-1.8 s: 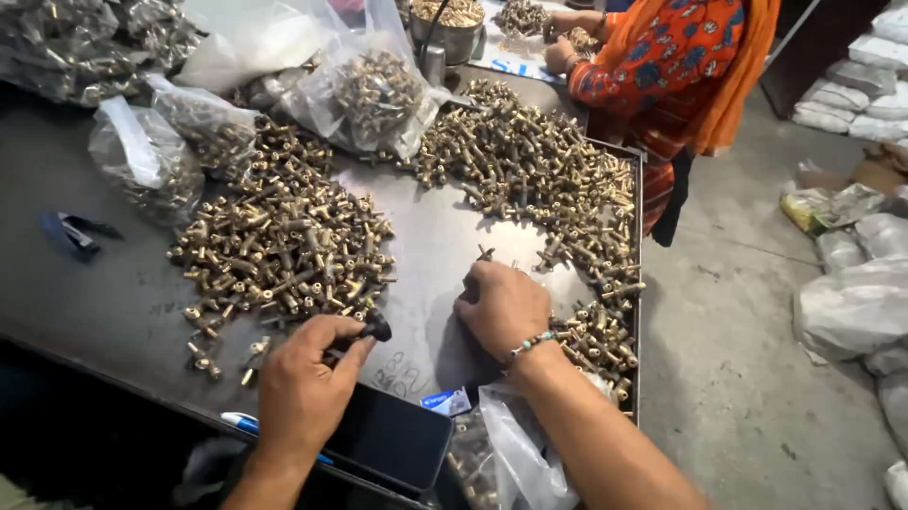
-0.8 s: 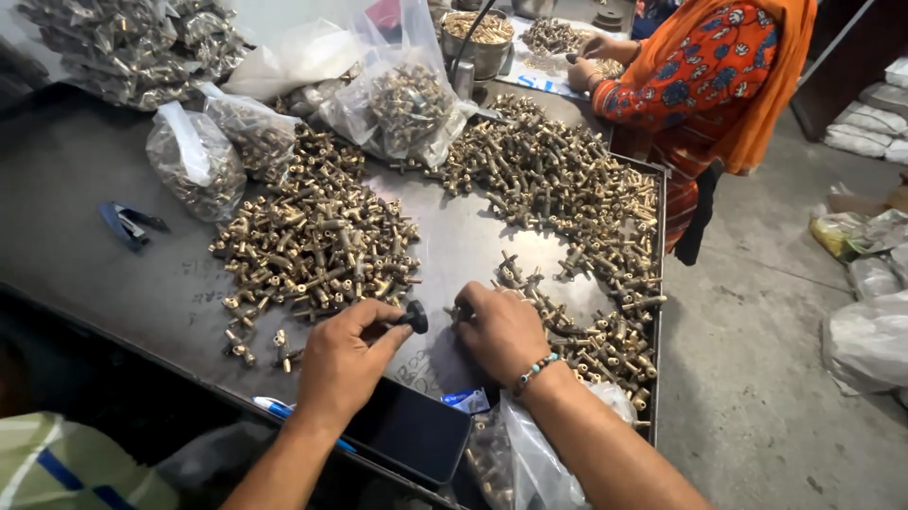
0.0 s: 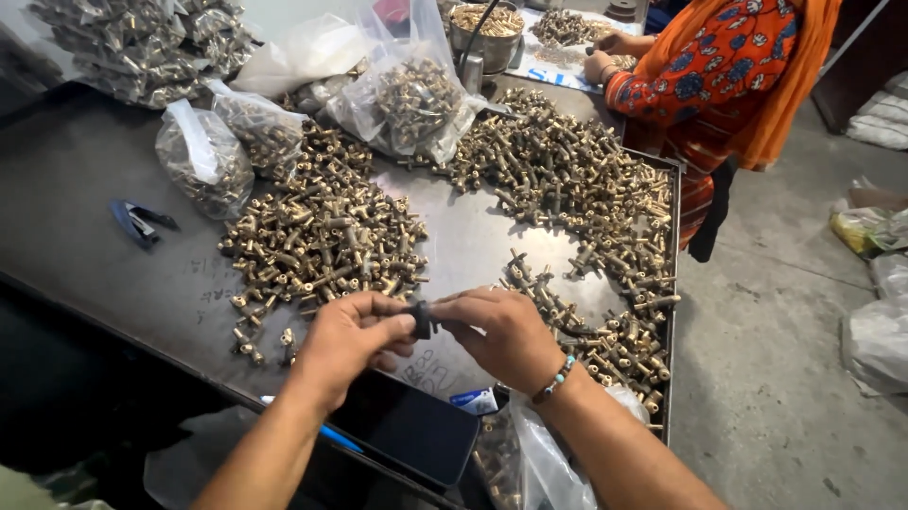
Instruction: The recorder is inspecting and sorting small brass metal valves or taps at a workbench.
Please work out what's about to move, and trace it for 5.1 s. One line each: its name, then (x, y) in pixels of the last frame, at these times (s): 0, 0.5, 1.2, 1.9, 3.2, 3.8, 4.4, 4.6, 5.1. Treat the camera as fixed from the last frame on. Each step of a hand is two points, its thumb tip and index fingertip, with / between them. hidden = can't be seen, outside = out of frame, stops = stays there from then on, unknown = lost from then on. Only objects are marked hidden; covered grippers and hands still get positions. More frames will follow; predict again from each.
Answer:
black round-headed gauge tool: (418, 320) (404, 321) (394, 328) (418, 315) (395, 317) (407, 325) (416, 305) (419, 306) (420, 320)
small brass valve: hidden hidden (498, 303) (443, 317) hidden hidden hidden hidden hidden
small brass valve: hidden hidden hidden hidden (521, 257) (486, 260) (443, 305) (446, 309) (439, 314)
left hand: (407, 323)/(409, 315) (396, 331)/(387, 314) (382, 336)/(373, 325) (406, 329)/(404, 310) (386, 326)/(376, 317) (395, 333)/(388, 318) (405, 317)/(401, 299) (407, 320)/(404, 298) (408, 324)/(411, 316)
right hand: (446, 328)/(432, 311) (448, 310)/(443, 308) (490, 315)/(505, 299) (448, 328)/(442, 323) (514, 266)/(529, 259) (485, 272)/(486, 247) (456, 311)/(447, 301) (455, 317)/(447, 305) (451, 321)/(444, 305)

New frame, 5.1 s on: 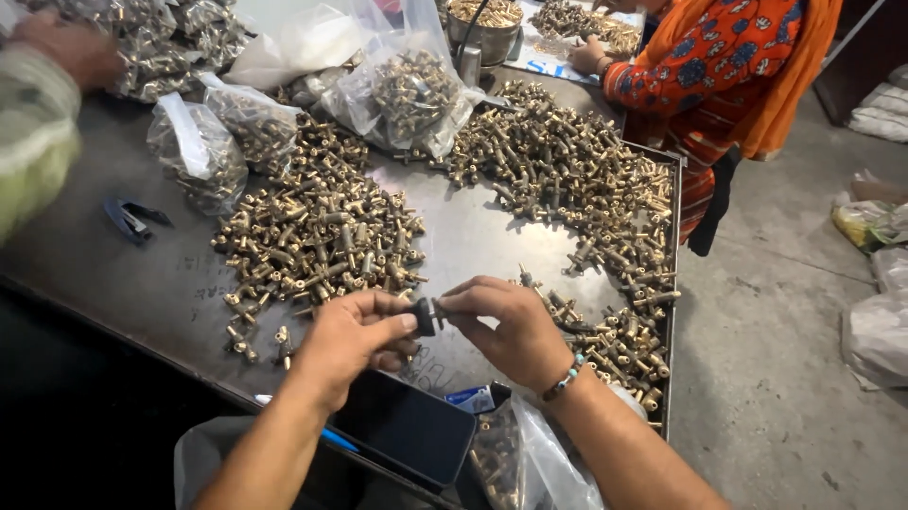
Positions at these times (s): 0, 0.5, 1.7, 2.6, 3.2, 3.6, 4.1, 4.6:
black round-headed gauge tool: (421, 317) (420, 316) (439, 292) (447, 304) (431, 311) (428, 305) (397, 318) (438, 291)
small brass valve: hidden hidden (487, 274) (472, 294) (455, 303) (460, 296) hidden hidden
small brass valve: hidden hidden hidden hidden hidden hidden (517, 274) (468, 297)
left hand: (409, 321)/(412, 313) (409, 330)/(408, 310) (429, 302)/(426, 293) (434, 318)/(435, 299) (419, 312)/(422, 308) (418, 318)/(411, 303) (385, 326)/(373, 313) (428, 304)/(423, 286)
right hand: (453, 319)/(445, 302) (460, 316)/(454, 317) (503, 271)/(504, 268) (483, 298)/(476, 289) (465, 314)/(459, 302) (475, 296)/(465, 295) (509, 287)/(534, 274) (491, 286)/(472, 286)

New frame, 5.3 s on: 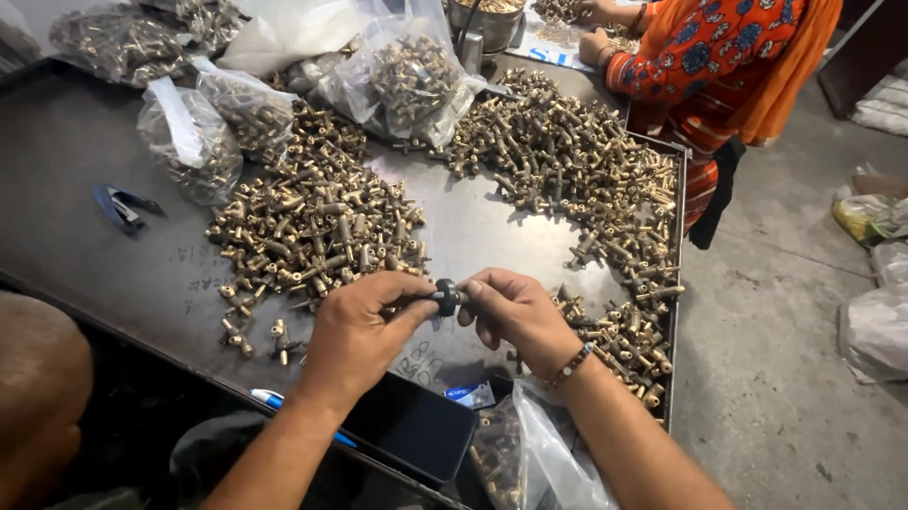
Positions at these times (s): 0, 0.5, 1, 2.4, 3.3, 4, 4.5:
black round-headed gauge tool: (443, 297) (438, 307) (393, 312) (401, 318) (439, 304) (437, 319) (395, 302)
small brass valve: hidden hidden hidden (523, 288) (474, 304) (462, 317) hidden
left hand: (433, 308)/(430, 288) (425, 317)/(426, 297) (376, 322)/(370, 305) (390, 330)/(383, 310) (429, 319)/(426, 292) (426, 329)/(428, 314) (384, 318)/(373, 302)
right hand: (475, 281)/(462, 297) (465, 295)/(463, 317) (507, 251)/(512, 216) (520, 274)/(514, 255) (490, 307)/(484, 291) (473, 319)/(469, 312) (468, 268)/(466, 212)

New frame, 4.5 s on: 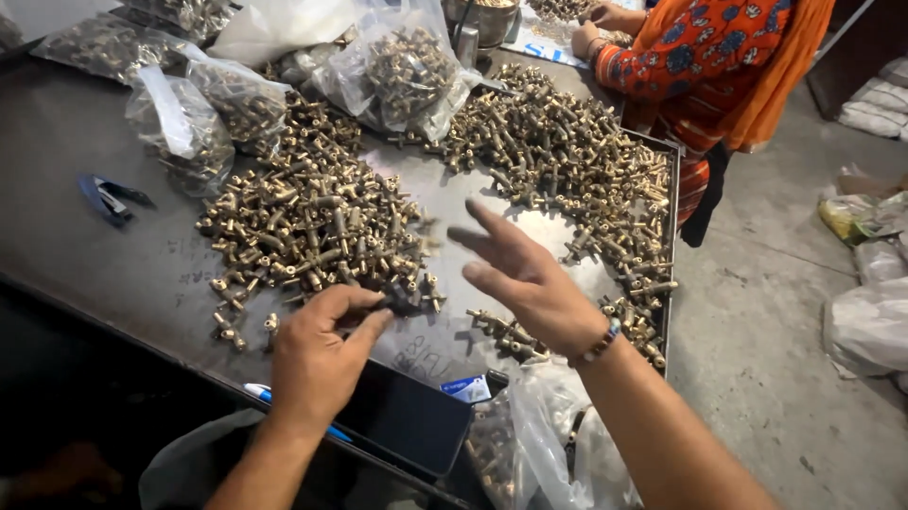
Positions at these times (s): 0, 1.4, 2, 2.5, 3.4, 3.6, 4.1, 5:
black round-headed gauge tool: (396, 299) (425, 322) (391, 303) (403, 322) (445, 313) (436, 325) (447, 317) (402, 316)
small brass valve: hidden hidden hidden (507, 329) (469, 313) (456, 320) (470, 318) hidden
left hand: (385, 315)/(374, 298) (414, 325)/(416, 316) (376, 311)/(368, 295) (391, 328)/(383, 312) (433, 323)/(433, 302) (424, 324)/(427, 320) (433, 327)/(432, 307) (391, 327)/(385, 311)
right hand: (470, 265)/(468, 209) (457, 328)/(451, 312) (449, 270)/(447, 211) (523, 335)/(519, 318) (474, 326)/(468, 312) (477, 325)/(466, 315) (486, 312)/(478, 323) (486, 299)/(496, 300)

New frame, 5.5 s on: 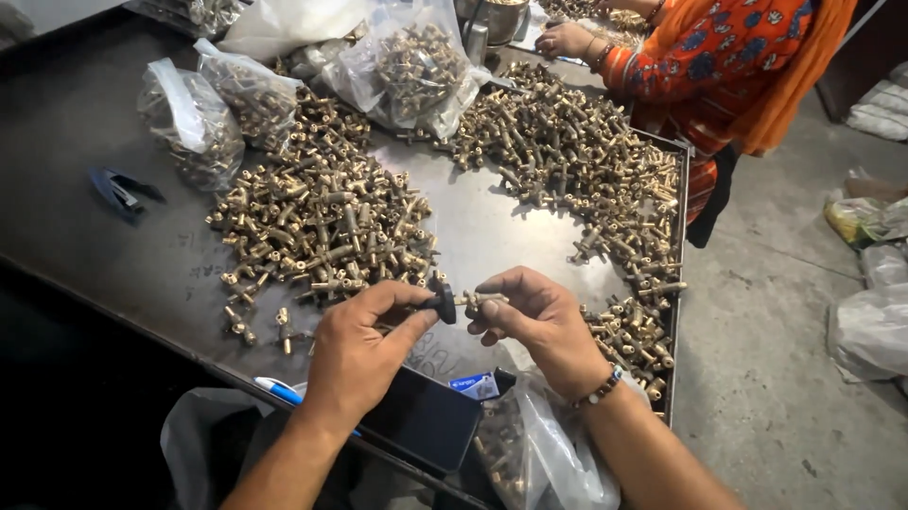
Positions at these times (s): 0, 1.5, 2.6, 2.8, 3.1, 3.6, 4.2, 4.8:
black round-headed gauge tool: (443, 300) (434, 332) (412, 317) (412, 314) (415, 317) (421, 311) (448, 296) (452, 306)
small brass valve: (474, 300) (453, 328) hidden hidden hidden hidden hidden hidden
small brass valve: hidden hidden hidden hidden (536, 313) (506, 266) (478, 298) (481, 306)
left hand: (431, 317)/(425, 299) (421, 341)/(427, 330) (401, 329)/(393, 309) (400, 326)/(394, 305) (404, 327)/(394, 307) (410, 325)/(403, 307) (438, 312)/(436, 288) (439, 319)/(441, 297)
right hand: (491, 306)/(484, 295) (463, 341)/(464, 329) (522, 381)/(519, 358) (526, 328)/(530, 307) (544, 330)/(542, 313) (516, 274)/(512, 262) (501, 286)/(481, 286) (487, 313)/(474, 296)

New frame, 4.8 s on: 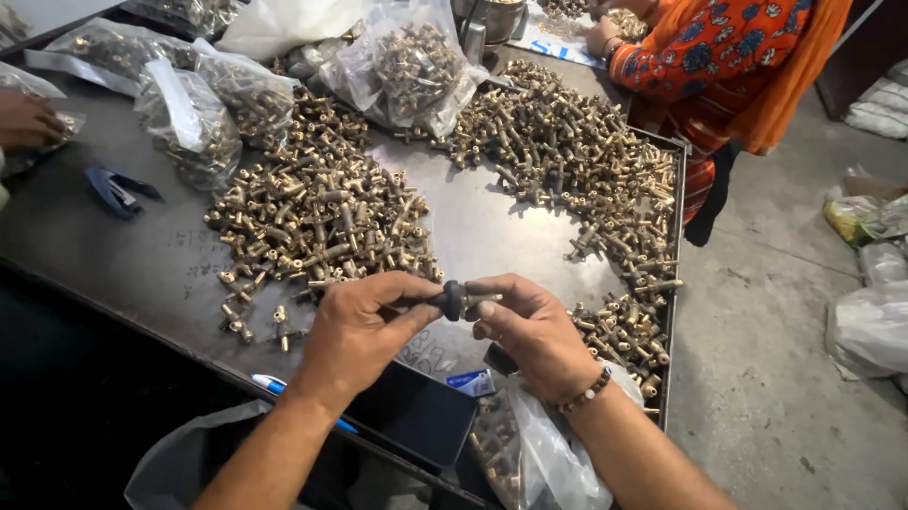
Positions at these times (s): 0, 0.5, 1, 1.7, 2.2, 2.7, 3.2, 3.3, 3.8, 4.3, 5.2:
black round-headed gauge tool: (450, 300) (445, 310) (401, 311) (405, 317) (402, 318) (403, 321) (429, 295) (429, 295) (440, 305) (439, 312) (416, 315)
small brass valve: hidden hidden hidden hidden hidden (497, 281) (460, 296) (460, 297) (458, 303) (457, 312) hidden
bunch of brass valves: (619, 331) (619, 331) (613, 330) (609, 329) (548, 291) (545, 283) (540, 272) stops
left hand: (437, 313)/(438, 291) (437, 322)/(434, 305) (388, 323)/(380, 305) (393, 329)/(385, 310) (391, 329)/(385, 310) (391, 332)/(384, 313) (416, 310)/(409, 290) (417, 310)/(410, 287) (427, 320)/(424, 297) (426, 327)/(424, 310) (403, 328)/(399, 309)
right hand: (485, 307)/(472, 290) (475, 307)/(469, 316) (510, 260)/(496, 216) (655, 370)/(604, 306) (566, 307)/(560, 271) (501, 291)/(502, 280) (481, 285)/(472, 286) (478, 291)/(468, 291) (466, 295)/(461, 305) (466, 299)/(470, 327) (527, 289)/(525, 271)

